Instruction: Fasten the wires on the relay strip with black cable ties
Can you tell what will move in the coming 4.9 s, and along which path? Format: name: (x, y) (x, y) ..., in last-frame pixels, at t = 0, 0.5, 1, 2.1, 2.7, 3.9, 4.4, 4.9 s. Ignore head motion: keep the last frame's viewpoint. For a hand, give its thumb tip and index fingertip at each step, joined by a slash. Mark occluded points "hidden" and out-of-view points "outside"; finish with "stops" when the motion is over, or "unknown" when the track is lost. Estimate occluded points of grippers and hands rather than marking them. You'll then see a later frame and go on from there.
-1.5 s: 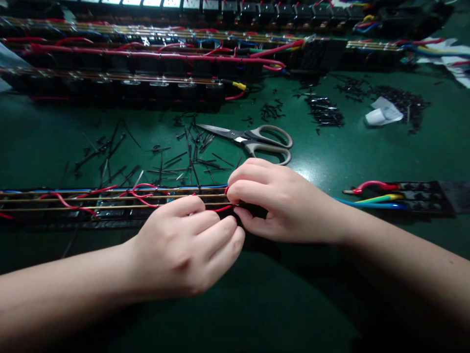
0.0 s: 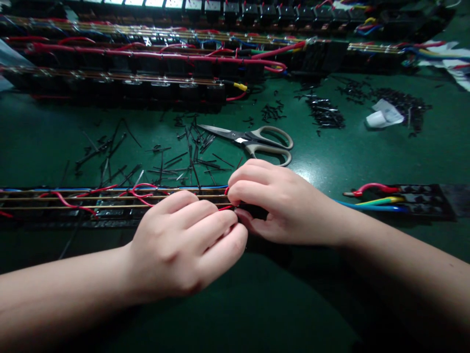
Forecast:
long black relay strip with wires: (213, 203) (212, 204) (213, 204) (212, 204) (212, 205) (212, 205) (212, 204) (205, 196)
left hand: (237, 227)/(240, 230) (237, 235)/(230, 239) (237, 233)/(235, 238) (157, 251)/(170, 270) (180, 266)/(187, 276) (190, 266)/(193, 279) (197, 253)/(202, 261) (198, 251)/(201, 258)
right hand: (238, 203)/(234, 210) (237, 201)/(234, 207) (237, 201)/(235, 207) (239, 200)/(235, 207) (239, 201)/(235, 207) (239, 200)/(236, 208) (239, 199)/(236, 209) (230, 192)/(229, 201)

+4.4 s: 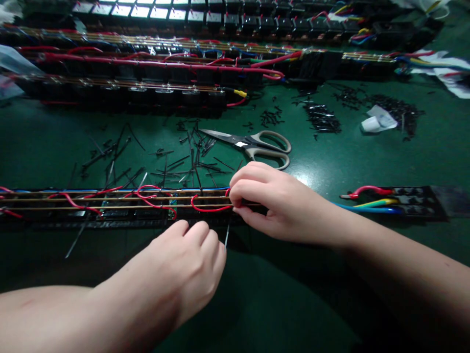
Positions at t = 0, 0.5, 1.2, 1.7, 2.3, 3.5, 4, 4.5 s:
long black relay strip with wires: (213, 206) (206, 198) (157, 181) (152, 185) (161, 187) (161, 187) (166, 188) (175, 194)
left hand: (198, 253)/(203, 261) (199, 251)/(202, 259) (212, 241)/(210, 240) (195, 223)/(197, 221) (189, 233)/(189, 239) (187, 228)/(191, 233) (197, 180)/(201, 165) (198, 190)/(191, 181)
right hand: (239, 201)/(236, 210) (231, 194)/(229, 202) (177, 181)/(167, 185) (218, 163)/(213, 169) (204, 234)/(218, 230) (221, 225)/(216, 230) (214, 223)/(215, 227) (226, 182)/(227, 185)

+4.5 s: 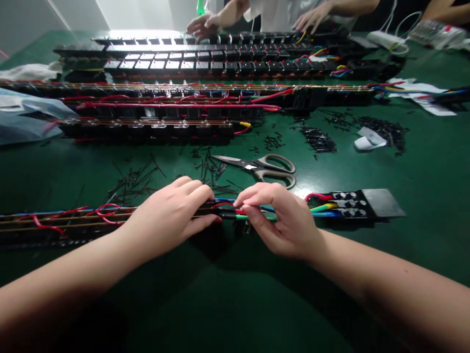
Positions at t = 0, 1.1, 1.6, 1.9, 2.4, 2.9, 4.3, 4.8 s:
long black relay strip with wires: (195, 218) (204, 215) stops
left hand: (215, 213)/(208, 204) (216, 214)/(219, 201) (216, 215)/(222, 199) (216, 213)/(222, 193) (217, 214)/(220, 201) (212, 215)/(224, 188) (211, 213)/(230, 197) (211, 212)/(228, 202)
right hand: (244, 207)/(247, 210) (231, 218)/(229, 219) (231, 214)/(225, 210) (229, 215)/(223, 209) (234, 214)/(225, 212) (232, 214)/(228, 215) (234, 199)/(233, 202) (237, 197)/(236, 201)

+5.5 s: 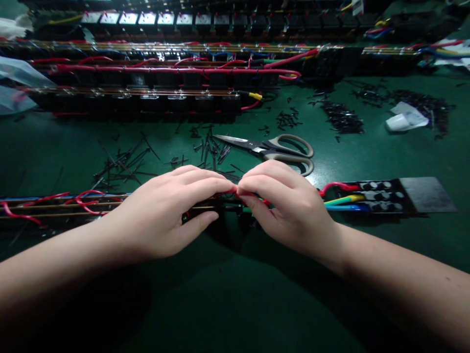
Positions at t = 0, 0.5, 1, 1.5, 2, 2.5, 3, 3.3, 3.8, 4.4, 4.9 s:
left hand: (215, 208)/(234, 191) (217, 206)/(230, 190) (213, 205)/(236, 193) (214, 206)/(234, 193) (218, 206)/(237, 197) (215, 204)/(236, 190) (215, 202)/(238, 190) (214, 205)/(236, 195) (215, 205)/(234, 192) (217, 206)/(225, 197) (237, 177)/(230, 186)
right hand: (241, 192)/(236, 194) (248, 190)/(245, 198) (248, 193)/(243, 201) (248, 196)/(243, 203) unknown

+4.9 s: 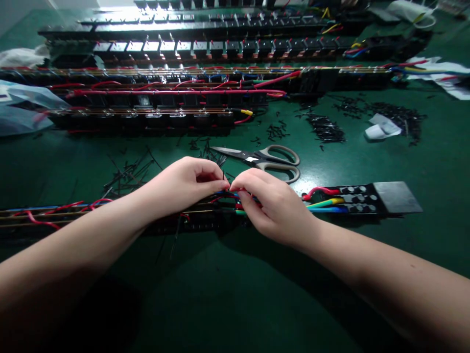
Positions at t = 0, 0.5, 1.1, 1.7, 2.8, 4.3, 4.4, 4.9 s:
gray-handled scissors: (257, 159) (257, 159) (257, 159) (257, 158) (254, 175) (254, 196) (252, 196) (248, 195)
left hand: (230, 184)/(224, 192) (229, 186)/(226, 188) (227, 183)/(223, 186) (230, 181)/(223, 181) (226, 176)/(222, 180) stops
right hand: (241, 191)/(230, 194) (236, 194)/(225, 196) (235, 197)/(225, 196) (268, 165)/(273, 162) (249, 205)/(264, 187) (258, 214)/(283, 204) (257, 214)/(280, 203) (248, 224)/(268, 196)

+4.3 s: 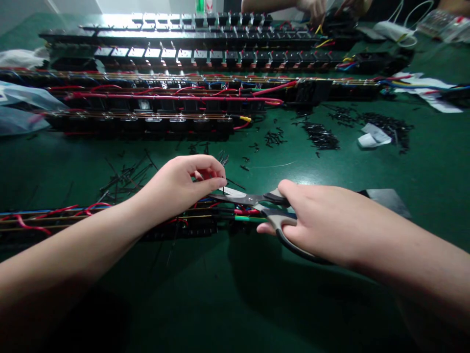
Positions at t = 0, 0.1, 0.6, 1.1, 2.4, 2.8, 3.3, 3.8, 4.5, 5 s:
long black relay strip with wires: (198, 220) (198, 220) (198, 220) (198, 220) (198, 220) (198, 220) (198, 220) (198, 217) (214, 220) (214, 221)
gray-handled scissors: (253, 201) (251, 201) (248, 200) (247, 199) (246, 199) (243, 197) (241, 195) (235, 205) (239, 206) (239, 206)
black cable tie: (223, 187) (224, 188) (224, 188) (223, 187) (222, 179) (203, 157) hidden hidden hidden hidden
black cable tie: hidden hidden hidden hidden hidden hidden (186, 184) (187, 194) (202, 200) (201, 202)
left hand: (226, 180)/(222, 183) (227, 180)/(222, 185) (229, 181)/(224, 185) (230, 180)/(225, 184) (225, 176)/(220, 180) (202, 160)/(201, 160) (183, 180)/(180, 187) (186, 189)/(182, 197) (199, 187)/(196, 200) (199, 188)/(195, 200)
right hand: (257, 220)/(282, 210) (257, 219)/(279, 209) (247, 230)/(267, 202) (245, 227)/(263, 200) (245, 224)/(266, 196) (246, 225)/(266, 200) (243, 228)/(266, 200) (242, 233)/(263, 208) (245, 231)/(266, 207) (254, 219)/(264, 206)

